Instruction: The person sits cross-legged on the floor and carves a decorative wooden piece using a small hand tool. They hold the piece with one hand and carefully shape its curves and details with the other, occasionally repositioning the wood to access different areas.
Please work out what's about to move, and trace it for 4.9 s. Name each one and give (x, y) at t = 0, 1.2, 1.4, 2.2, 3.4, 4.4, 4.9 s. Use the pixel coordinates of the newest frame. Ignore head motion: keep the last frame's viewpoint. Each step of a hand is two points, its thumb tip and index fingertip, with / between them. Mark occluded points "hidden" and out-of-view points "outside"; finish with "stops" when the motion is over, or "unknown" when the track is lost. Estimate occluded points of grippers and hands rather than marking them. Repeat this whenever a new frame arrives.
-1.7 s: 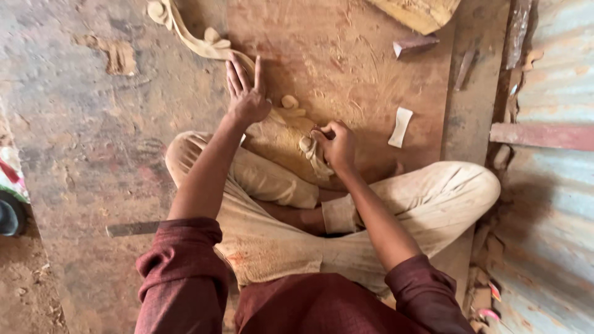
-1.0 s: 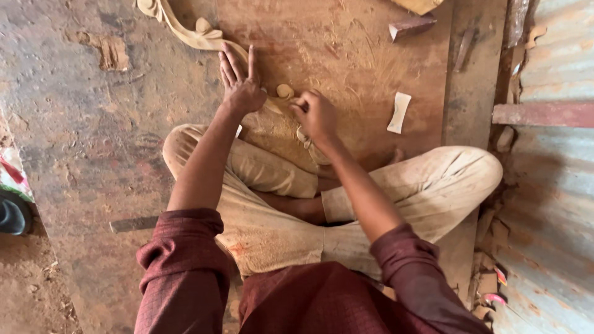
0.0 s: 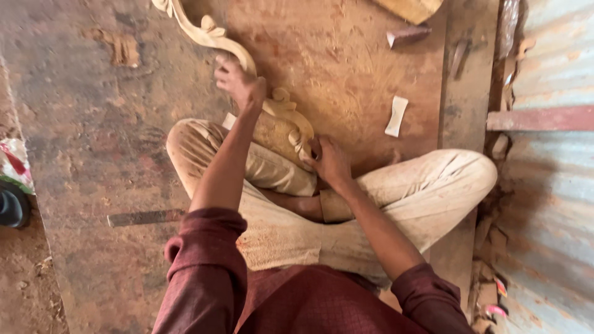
carved wooden scroll piece: (227, 45) (253, 40) (255, 48) (261, 50) (264, 54) (203, 46) (166, 187)
small folded dark sandpaper: (315, 148) (313, 145) (315, 143) (327, 130) (304, 121) (328, 123) (308, 136)
left hand: (254, 84)/(213, 50) (260, 83)/(245, 54) (277, 108)/(267, 97) (290, 123)/(287, 110) (307, 106)/(284, 34) (267, 98)/(262, 71) (248, 167)/(239, 148)
right hand: (303, 157)/(316, 138) (301, 150)/(304, 149) (301, 149)/(303, 148) (316, 128)/(323, 123) (292, 119)/(307, 131) (320, 123)/(331, 137) (303, 134)/(306, 131)

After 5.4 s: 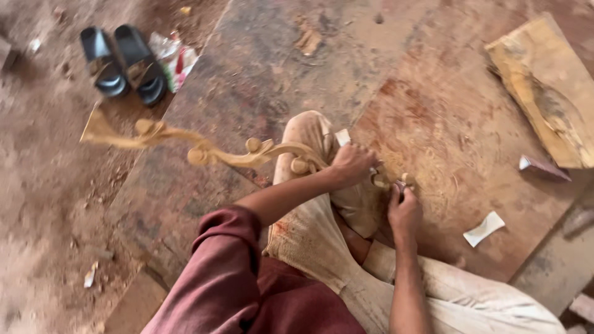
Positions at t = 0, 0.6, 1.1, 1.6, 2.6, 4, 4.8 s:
carved wooden scroll piece: (265, 157) (269, 160) (252, 162) (249, 157) stops
small folded dark sandpaper: (399, 190) (414, 187) (398, 193) (388, 193) (389, 190) (393, 202) (399, 186)
left hand: (374, 166)/(369, 160) (392, 159)/(380, 161) (379, 162)/(384, 163) (377, 156)/(359, 162) (369, 158)/(360, 160) (381, 151)/(361, 158) (371, 158)/(359, 157)
right hand: (394, 185)/(397, 186) (410, 183)/(411, 184) (395, 186)/(396, 182) (383, 183)/(387, 183) (384, 179)/(387, 177) (389, 186)/(392, 185) (392, 178)/(394, 181)

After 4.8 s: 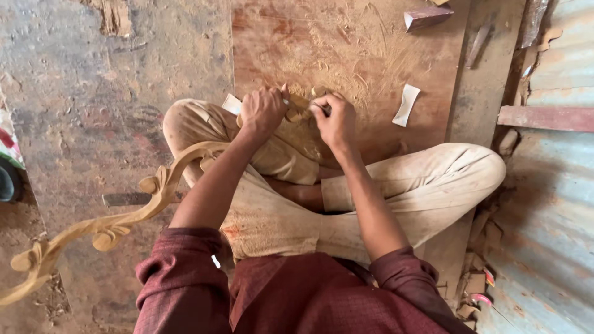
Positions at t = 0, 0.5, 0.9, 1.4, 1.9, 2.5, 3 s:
small folded dark sandpaper: (322, 109) (324, 113) (311, 105) (324, 116) (307, 101) (306, 100) (302, 98)
right hand: (311, 105)/(315, 106) (310, 105)/(312, 100) (306, 103)/(308, 99) (314, 111)/(316, 107) (297, 102)/(298, 97) stops

